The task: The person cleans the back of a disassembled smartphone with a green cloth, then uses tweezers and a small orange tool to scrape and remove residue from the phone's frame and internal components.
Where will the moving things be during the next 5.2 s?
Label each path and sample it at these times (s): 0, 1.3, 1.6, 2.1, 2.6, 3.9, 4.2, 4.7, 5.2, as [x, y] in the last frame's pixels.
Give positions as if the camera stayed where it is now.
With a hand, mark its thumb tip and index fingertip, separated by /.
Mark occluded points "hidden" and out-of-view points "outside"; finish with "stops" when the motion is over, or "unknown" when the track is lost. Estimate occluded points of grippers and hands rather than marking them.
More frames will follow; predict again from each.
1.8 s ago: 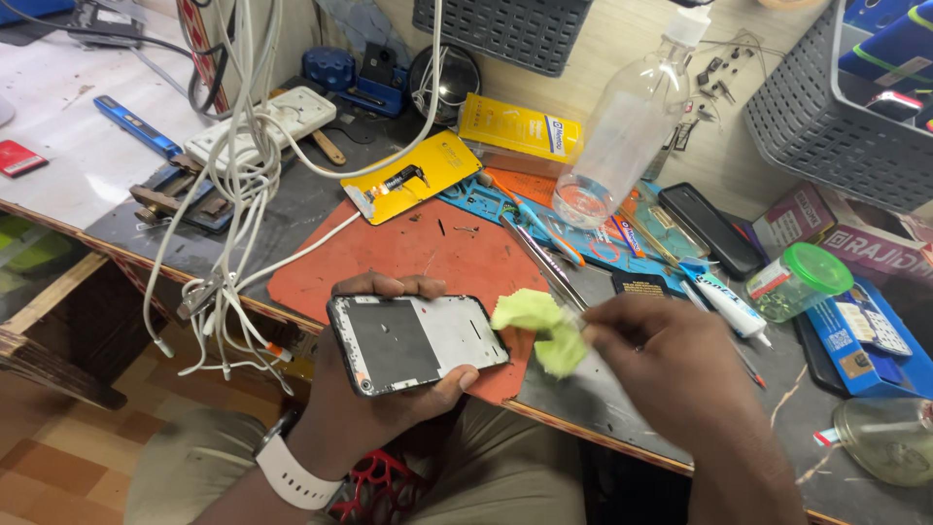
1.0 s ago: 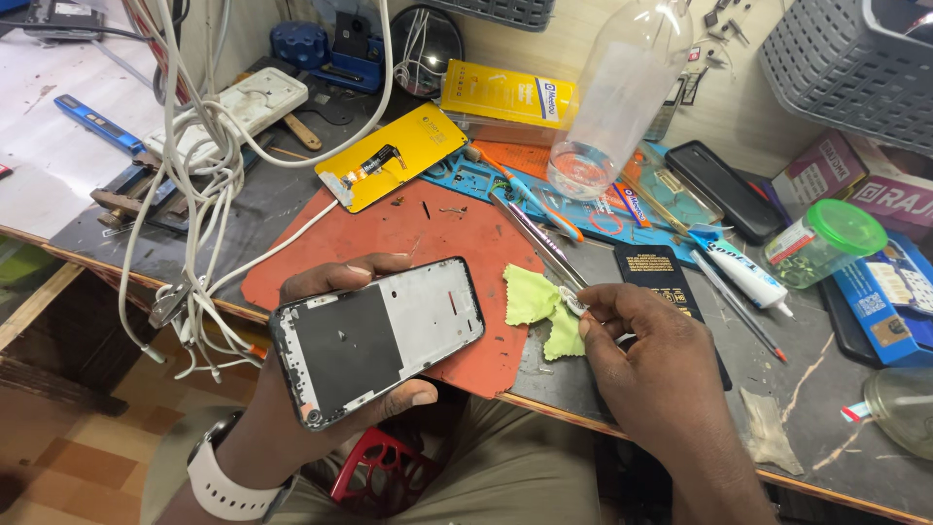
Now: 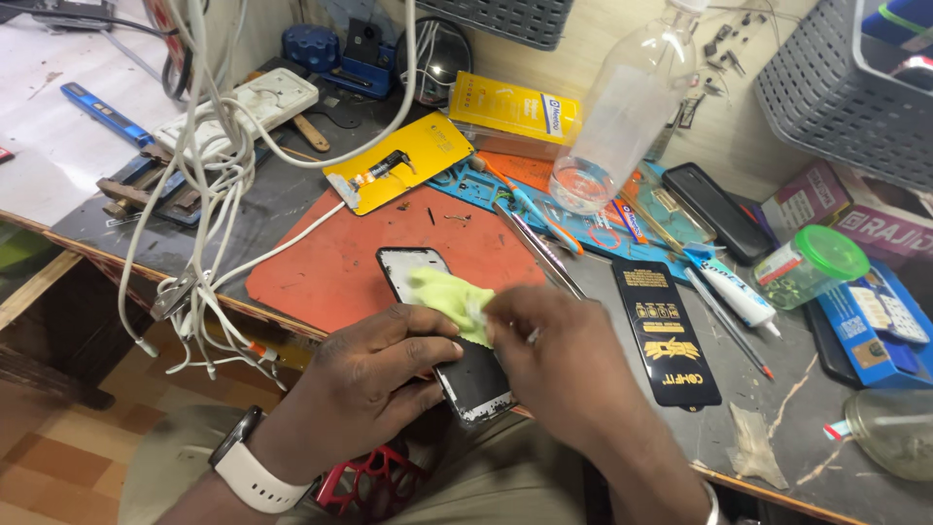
disassembled smartphone: [445, 332] [442, 342] [437, 343] [436, 344] [435, 342] [429, 339] [428, 341] [435, 342] [435, 335]
green cleaning cloth: [449, 300] [449, 291] [442, 292] [417, 280] [417, 278] [489, 396] [475, 389] [512, 454] [476, 491]
orange and white toothbrush: [480, 309] hidden [470, 278] hidden hidden [501, 364] [482, 337] [514, 382] [610, 317]
right hand: [499, 323]/[500, 309] [476, 297]/[477, 297] [482, 302]/[482, 297] [452, 272]/[453, 272] [446, 267]/[450, 267] [516, 376]/[510, 367] [494, 351]/[493, 348] [528, 388]/[536, 384] [583, 397]/[597, 374]

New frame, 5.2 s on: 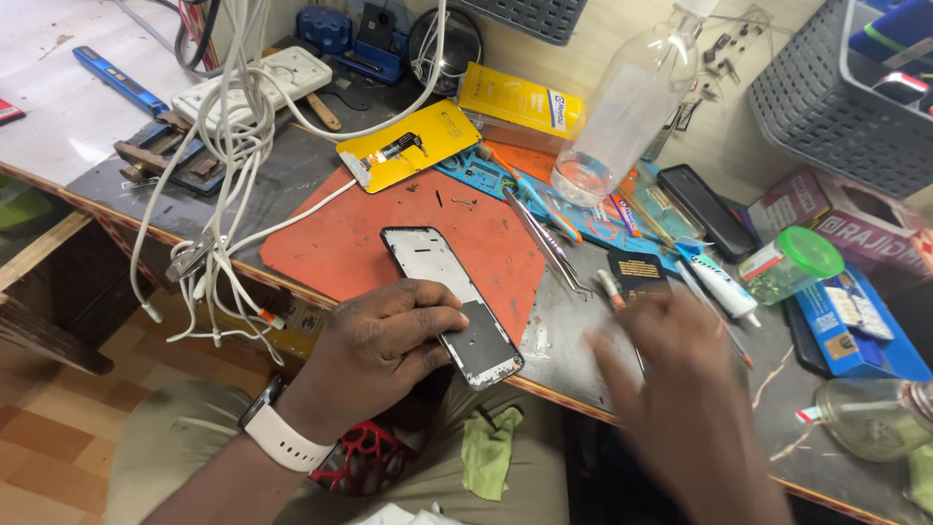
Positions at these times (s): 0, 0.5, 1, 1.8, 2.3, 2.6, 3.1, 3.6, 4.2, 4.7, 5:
green cleaning cloth: [490, 451] [516, 484] [617, 265] [644, 285] stops
curved metal tweezers: [547, 241] [547, 241] [547, 241] [660, 330] [654, 337] [655, 339] [655, 338] [648, 340] [643, 343] [629, 338] [623, 333]
right hand: [587, 370]/[600, 349] [563, 489]/[542, 466] [592, 276]/[593, 246] [599, 332]/[610, 318] [586, 346]/[596, 330] [585, 347]/[595, 332] [577, 342]/[589, 330] [572, 342]/[581, 333] [566, 340]/[579, 335] [560, 338]/[570, 331] [552, 332]/[562, 328]

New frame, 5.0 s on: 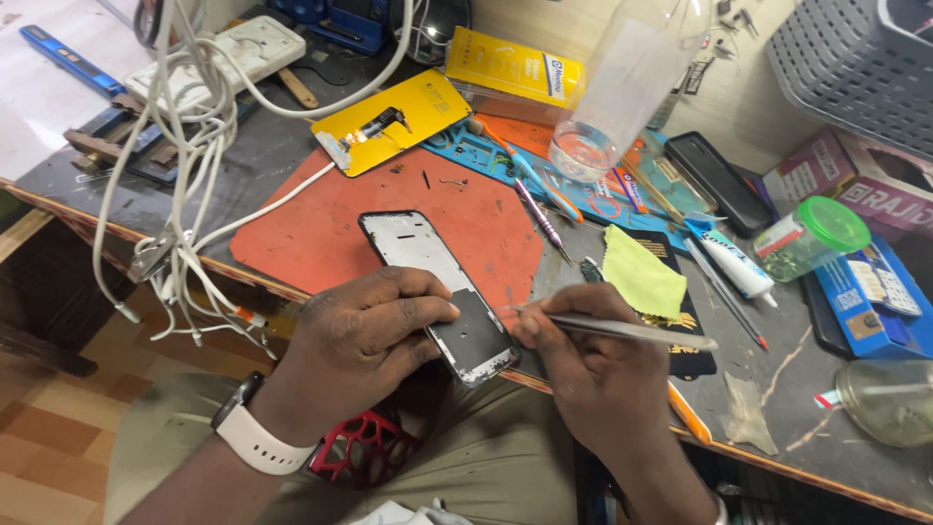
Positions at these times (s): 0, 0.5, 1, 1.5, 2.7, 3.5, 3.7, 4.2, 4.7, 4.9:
curved metal tweezers: [617, 328] [616, 339] [608, 330] [589, 335] [570, 300] [575, 283] [564, 280] [545, 264] [530, 247] [537, 239]
right hand: [540, 326]/[551, 321] [534, 319]/[545, 313] [531, 320]/[545, 318] [508, 327]/[530, 311] [501, 306]/[504, 290] [491, 287]/[490, 271] [490, 282]/[489, 269] [479, 270]/[478, 260] [470, 256]/[471, 248] [465, 252]/[464, 242]

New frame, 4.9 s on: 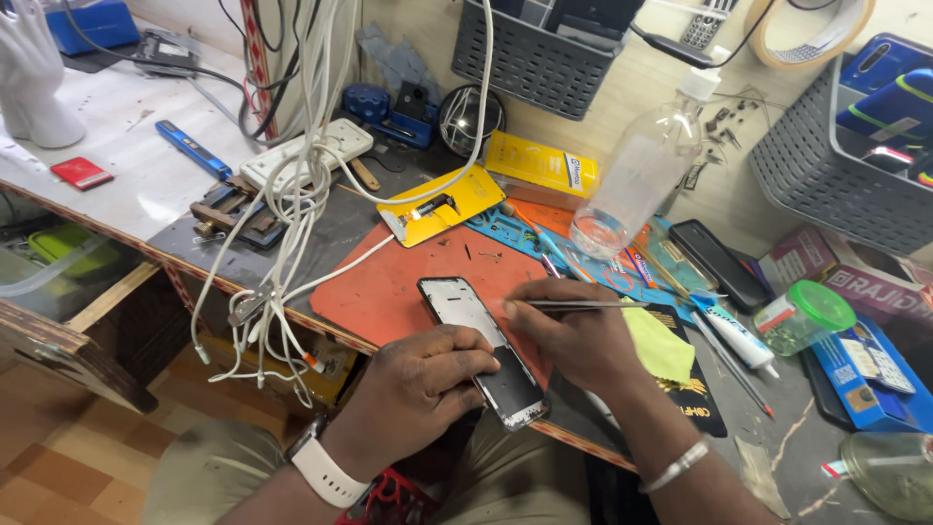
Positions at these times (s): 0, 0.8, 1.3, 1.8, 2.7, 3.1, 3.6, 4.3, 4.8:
orange and white toothbrush: [601, 407] hidden hidden hidden hidden hidden [676, 369] [603, 447] [587, 440]
curved metal tweezers: [571, 303] [559, 297] [552, 294] [555, 291] [565, 290] [547, 319] stops
right hand: [509, 312]/[507, 305] [502, 298]/[500, 292] [498, 299]/[495, 292] [507, 294]/[503, 292] [512, 287]/[510, 272] [561, 330]/[582, 319] [653, 372]/[673, 369] [615, 467]/[592, 418] [584, 464]/[569, 417]

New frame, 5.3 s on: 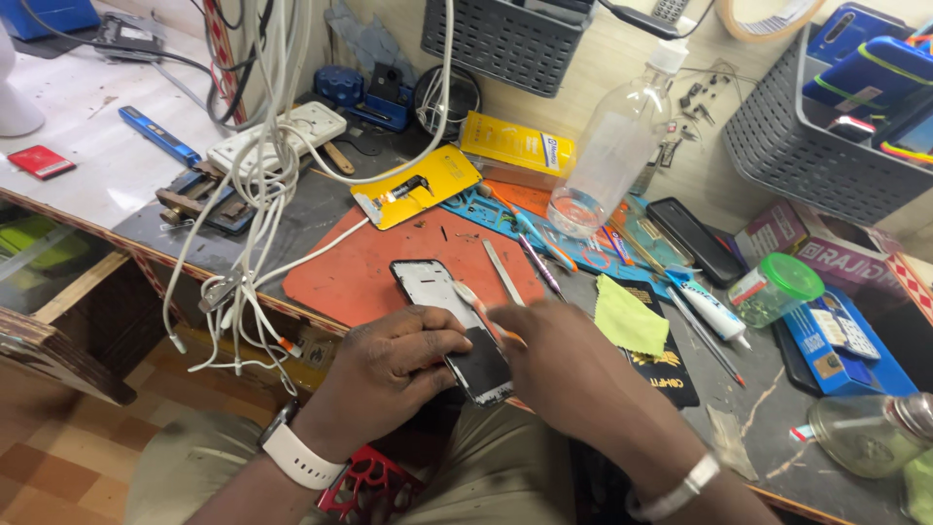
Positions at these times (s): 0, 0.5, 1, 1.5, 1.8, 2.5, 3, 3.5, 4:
orange and white toothbrush: [499, 330] [466, 292] [455, 281] [455, 275] [511, 350] [466, 284] [456, 276] [465, 288] [499, 339]
right hand: [511, 353]/[498, 328] [497, 332]/[479, 308] [486, 324]/[473, 305] [478, 310]/[475, 308] [538, 378]/[538, 382] [485, 310]/[506, 321] [478, 305]/[493, 323] [491, 325]/[512, 335] [530, 375]/[522, 361]

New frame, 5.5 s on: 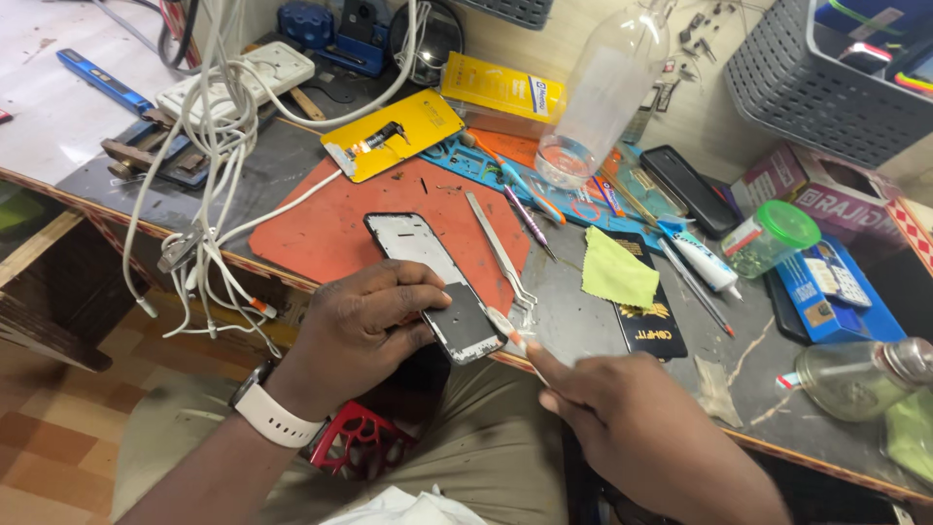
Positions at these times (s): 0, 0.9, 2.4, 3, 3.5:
orange and white toothbrush: [523, 349] [445, 253] [404, 239] [423, 230] [409, 230]
right hand: [555, 416]/[534, 364] [484, 317]/[475, 295] [424, 265]/[412, 245] [441, 268]/[429, 248] [444, 269]/[428, 247]

